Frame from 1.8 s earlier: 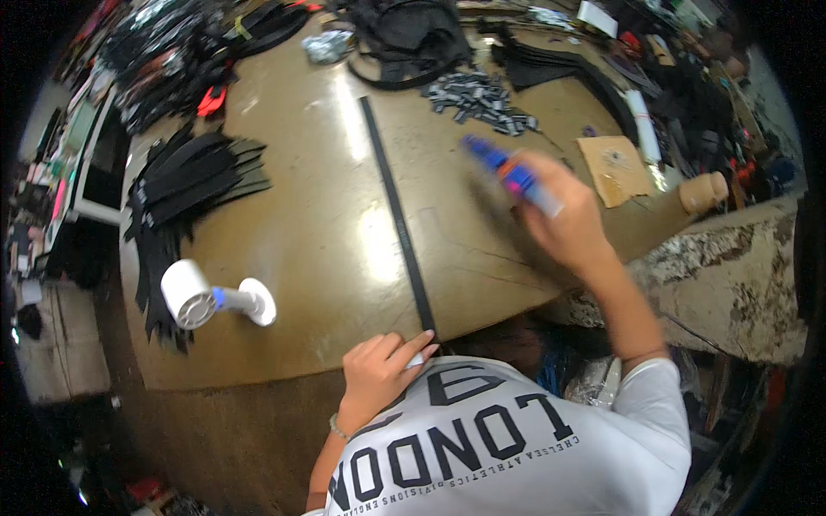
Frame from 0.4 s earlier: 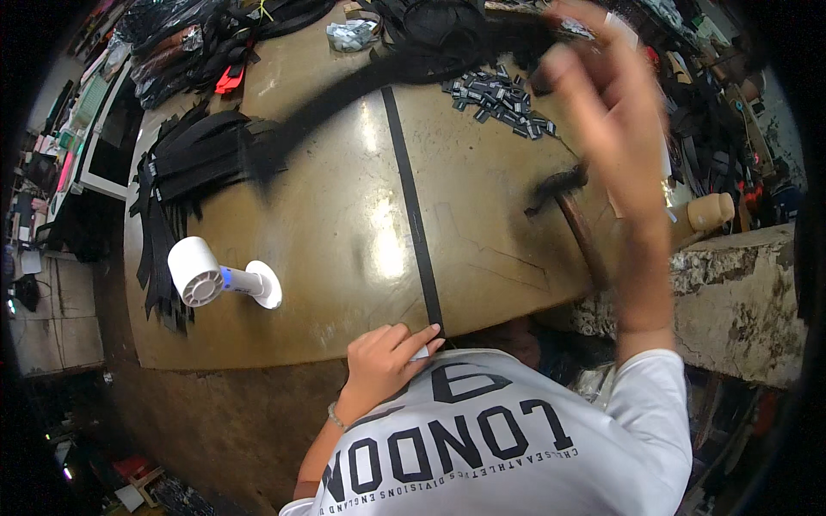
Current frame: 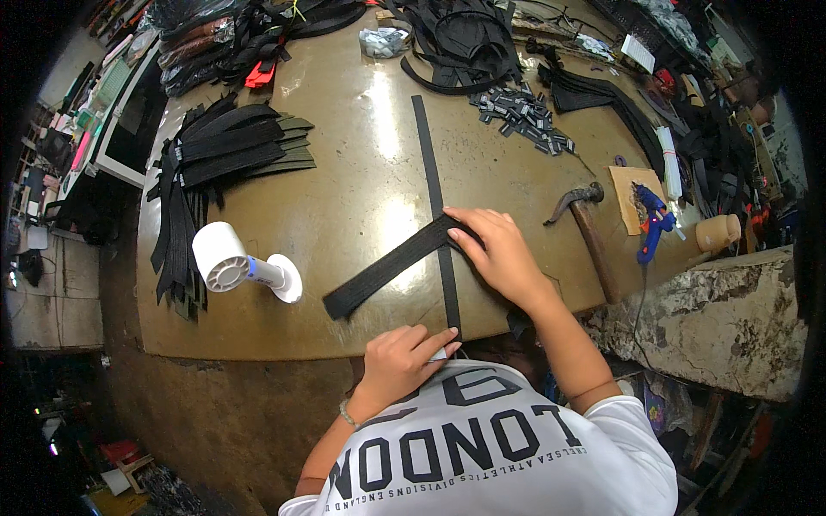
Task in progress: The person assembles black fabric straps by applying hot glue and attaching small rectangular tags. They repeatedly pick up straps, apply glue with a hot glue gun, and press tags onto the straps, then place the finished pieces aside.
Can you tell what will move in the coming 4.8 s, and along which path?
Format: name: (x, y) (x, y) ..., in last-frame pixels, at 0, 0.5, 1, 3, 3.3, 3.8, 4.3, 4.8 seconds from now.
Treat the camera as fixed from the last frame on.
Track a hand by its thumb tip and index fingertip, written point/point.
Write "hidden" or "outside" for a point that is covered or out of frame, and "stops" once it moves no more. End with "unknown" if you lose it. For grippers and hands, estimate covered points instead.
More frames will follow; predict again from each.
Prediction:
blue hot glue gun: (654, 217) (654, 217) (654, 217) (670, 211) (665, 216) stops
narrow black strap: (439, 219) (437, 215) (438, 221) (438, 221) (438, 221) (438, 221) (443, 254) (447, 256)
wide black V-shaped strap: (445, 230) (441, 231) (436, 235) (437, 235) (437, 234) (441, 242) (444, 269) (444, 270)
bunch of white labels: (439, 355) (438, 357) (419, 258) (406, 259) (405, 260) (413, 267) (420, 309) (437, 336)
small black rectangular tag: hidden hidden hidden hidden hidden (579, 145) (452, 274) (452, 266)
left hand: (452, 349)/(451, 331) (452, 349)/(451, 333) (426, 258)/(432, 236) (422, 250)/(417, 234) (422, 251)/(418, 234) (427, 260)/(421, 245) (431, 301)/(429, 277) (438, 336)/(447, 311)
right hand: (454, 233)/(448, 214) (448, 238)/(442, 218) (452, 243)/(443, 230) (665, 203)/(667, 221) (588, 149)/(595, 155) (584, 154)/(579, 145) (460, 280)/(456, 265) (457, 273)/(456, 262)

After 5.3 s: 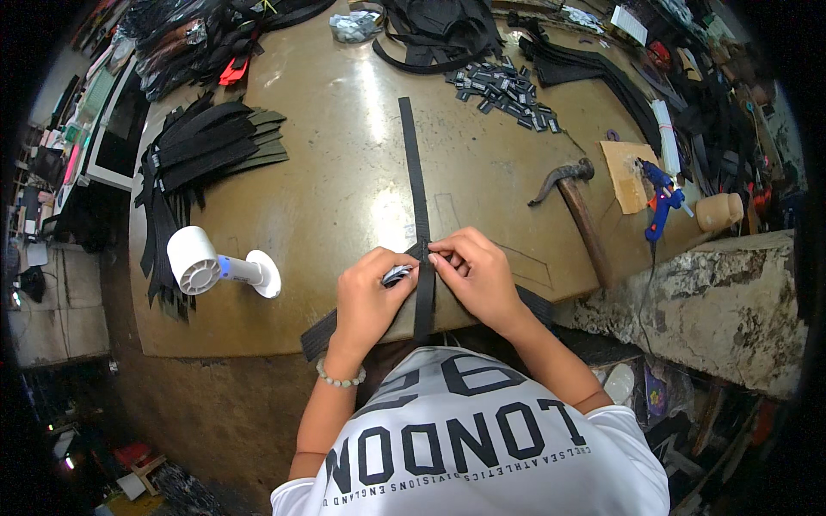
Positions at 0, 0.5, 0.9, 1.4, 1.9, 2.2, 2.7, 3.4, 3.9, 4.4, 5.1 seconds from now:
claw hammer with wooden handle: (578, 212) (578, 212) (578, 212) (578, 212) (578, 212) (580, 204) (487, 248) (578, 209) stops
narrow black strap: (423, 240) (422, 234) (421, 224) (422, 228) (422, 227) (422, 233) (422, 233) (435, 202) (441, 238) (429, 241) (430, 235)
wide black V-shaped strap: (423, 255) (425, 254) (428, 255) (427, 256) (428, 255) (427, 257) (425, 259) (427, 246) (437, 273) (432, 257) (438, 257)
bunch of white labels: (396, 273) (401, 263) (409, 269) (406, 271) (406, 271) (407, 279) (384, 280) (389, 286) (396, 277) (402, 257) (428, 263)
left hand: (418, 274)/(411, 264) (427, 266)/(408, 246) (426, 270)/(426, 240) (423, 269)/(424, 237) (425, 269)/(425, 237) (410, 276)/(405, 236) (384, 286)/(379, 249) (409, 281)/(407, 269) (421, 269)/(415, 253) (418, 251)/(411, 242) (420, 270)/(432, 241)
right hand: (436, 259)/(433, 248) (422, 226)/(424, 217) (440, 227)/(440, 216) (466, 279)/(440, 258) (468, 280)/(442, 259) (568, 204)/(588, 184) (473, 278)/(484, 277) (527, 231)/(524, 207) (439, 280)/(449, 280) (447, 273)/(426, 226) (454, 310)/(447, 285)

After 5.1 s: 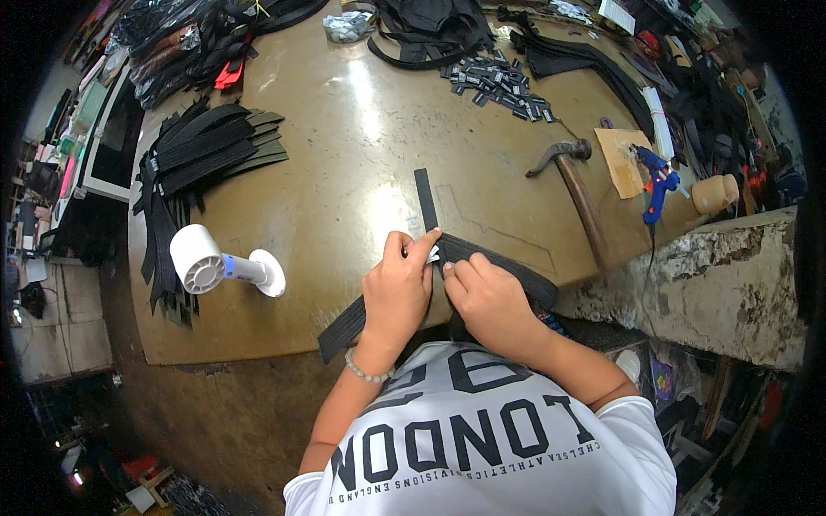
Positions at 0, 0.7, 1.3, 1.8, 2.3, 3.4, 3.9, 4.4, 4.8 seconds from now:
blue hot glue gun: (658, 178) (659, 176) (489, 189) (491, 219) (608, 169) (659, 191) stops
narrow black strap: (432, 227) (421, 216) (428, 212) stops
wide black V-shaped strap: (441, 248) (425, 228) (431, 225) stops
bunch of white labels: (431, 255) (404, 279) (417, 266) (415, 268) (392, 267) (357, 275) (370, 270) stops
left hand: (423, 263)/(434, 233) (416, 267)/(411, 241) (418, 269)/(419, 242) (416, 270)/(419, 242) (401, 261)/(402, 238) (329, 242)/(345, 248) (340, 244)/(363, 240) (339, 239)/(359, 227) (376, 247)/(391, 253)
right hand: (460, 300)/(451, 276) (653, 181)/(659, 183) (483, 206)/(497, 163) (487, 238)/(500, 195) (606, 194)/(609, 185) (424, 273)/(416, 259) (395, 302)/(388, 280) (450, 269)/(435, 240) (418, 263)/(412, 253)

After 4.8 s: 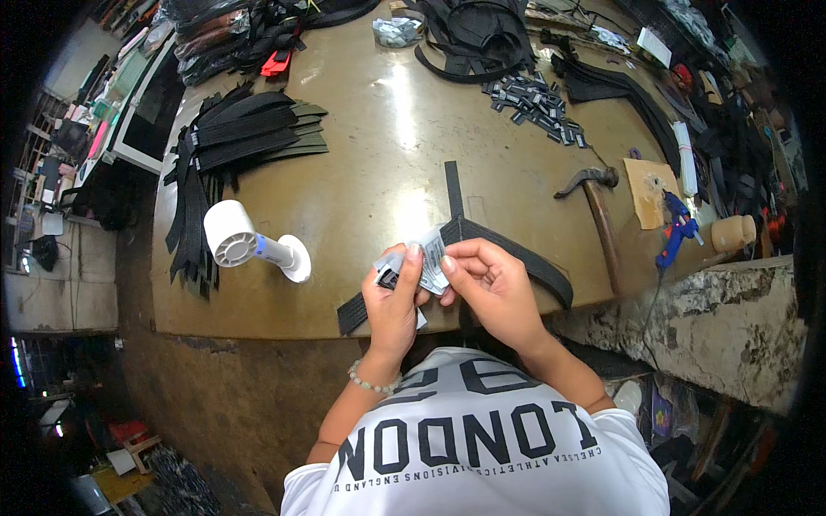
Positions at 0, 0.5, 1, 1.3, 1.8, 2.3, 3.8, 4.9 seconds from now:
narrow black strap: (457, 217) (457, 217) (457, 217) (457, 217) (457, 217) (457, 217) (468, 249) (471, 242)
wide black V-shaped strap: (460, 230) (460, 230) (460, 230) (460, 230) (460, 230) (460, 230) (469, 267) (471, 264)
bunch of white labels: (392, 271) (396, 276) (361, 275) (422, 287) (414, 282) (421, 280) (443, 273) (448, 277)
white printed label: hidden (414, 290) (455, 260) (460, 272) (454, 274) (463, 274) (463, 263) hidden
left hand: (405, 247)/(419, 254) (368, 239)/(392, 241) (392, 263)/(407, 250) (455, 280)/(451, 266) (449, 277)/(444, 267) (453, 274)/(447, 268) (447, 276)/(442, 261) (455, 284)/(451, 265)
right hand: (444, 266)/(438, 257) (431, 307)/(425, 300) (473, 260)/(466, 254) (468, 278)/(457, 262) (465, 282)/(455, 273) (471, 273)/(465, 273) (455, 343)/(437, 334) (476, 245)/(479, 234)

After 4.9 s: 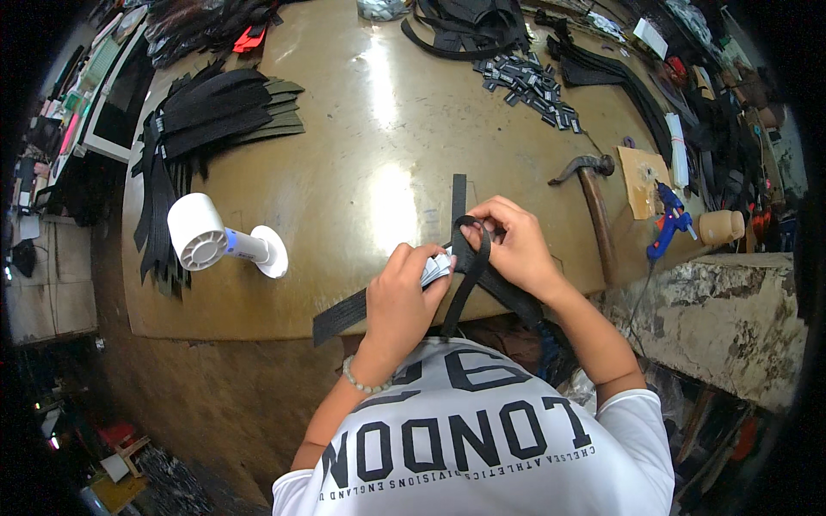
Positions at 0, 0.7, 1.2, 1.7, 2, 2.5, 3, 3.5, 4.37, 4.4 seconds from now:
claw hammer with wooden handle: (596, 210) (542, 247) (497, 275) (553, 238) (594, 185) (588, 197) hidden hidden (593, 198) (593, 198)
narrow black strap: (461, 230) (455, 218) (474, 215) (470, 224) (521, 210) (110, 33) hidden hidden hidden hidden
wide black V-shaped strap: (462, 254) (458, 257) (457, 278) (457, 271) (499, 269) (102, 89) hidden hidden hidden hidden
bunch of white labels: (436, 267) (449, 268) (414, 273) (424, 280) (479, 262) (87, 108) (80, 301) (177, 400) (390, 204) (393, 207)
narrow black strap: hidden hidden hidden hidden hidden hidden hidden (426, 47) (414, 163) (414, 161)
left hand: (444, 275)/(439, 255) (447, 279)/(457, 238) (410, 285)/(416, 250) (416, 293)/(420, 265) (442, 270)/(443, 254) (101, 95)/(102, 98) (56, 285)/(54, 260) (139, 418)/(141, 398) (412, 193)/(418, 209) (419, 195)/(422, 209)
right hand: (466, 233)/(468, 221) (547, 138)/(556, 128) (481, 285)/(505, 281) (547, 261)/(553, 253) (593, 198)/(607, 202) (584, 202)/(602, 206) (502, 103)/(505, 90) (453, 56)/(451, 49) (441, 277)/(430, 264) (442, 280)/(428, 269)

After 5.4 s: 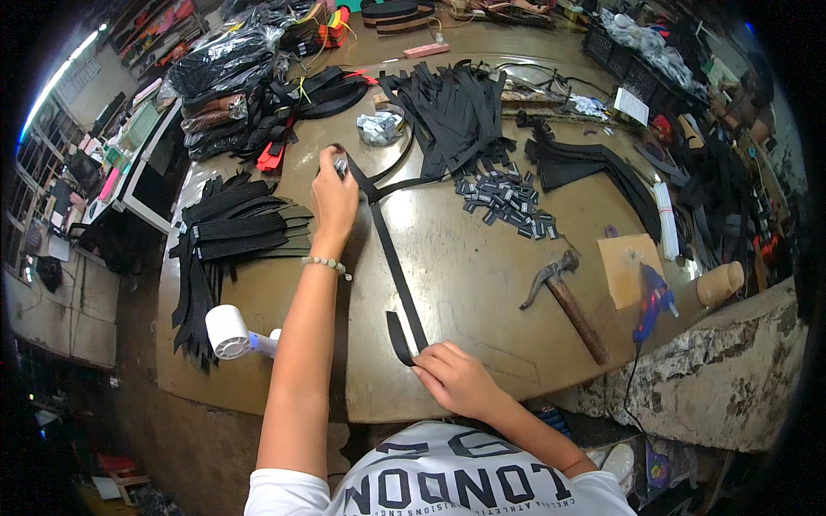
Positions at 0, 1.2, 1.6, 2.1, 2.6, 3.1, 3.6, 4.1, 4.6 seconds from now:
blue hot glue gun: (653, 298) (653, 298) (653, 298) (653, 298) (653, 298) (491, 315) (474, 286) (637, 281) (618, 272)
bunch of white labels: (341, 164) (338, 393) (363, 394) (405, 416) (407, 435) (406, 435) (407, 435) (396, 434) (392, 437)
narrow black strap: (395, 267) (374, 288) (380, 299) (406, 313) (410, 304) (408, 306) (408, 309) (400, 299) (395, 303)
narrow black strap: (361, 177) (369, 145) stops
narrow black strap: (410, 183) (418, 217) (481, 222) stops
left hand: (351, 168)/(339, 154) (359, 374)/(368, 380) (387, 384)/(388, 392) (423, 411)/(412, 406) (409, 430)/(420, 411) (415, 428)/(421, 412) (415, 428)/(421, 413) (412, 426)/(415, 415) (400, 431)/(410, 418)
right hand: (419, 374)/(418, 366) (392, 371)/(395, 374) (386, 360)/(384, 367) (390, 218)/(401, 211) (649, 308)/(669, 315) (485, 332)/(500, 294) (452, 312)/(462, 279) (633, 277)/(647, 272) (603, 145)/(617, 145)

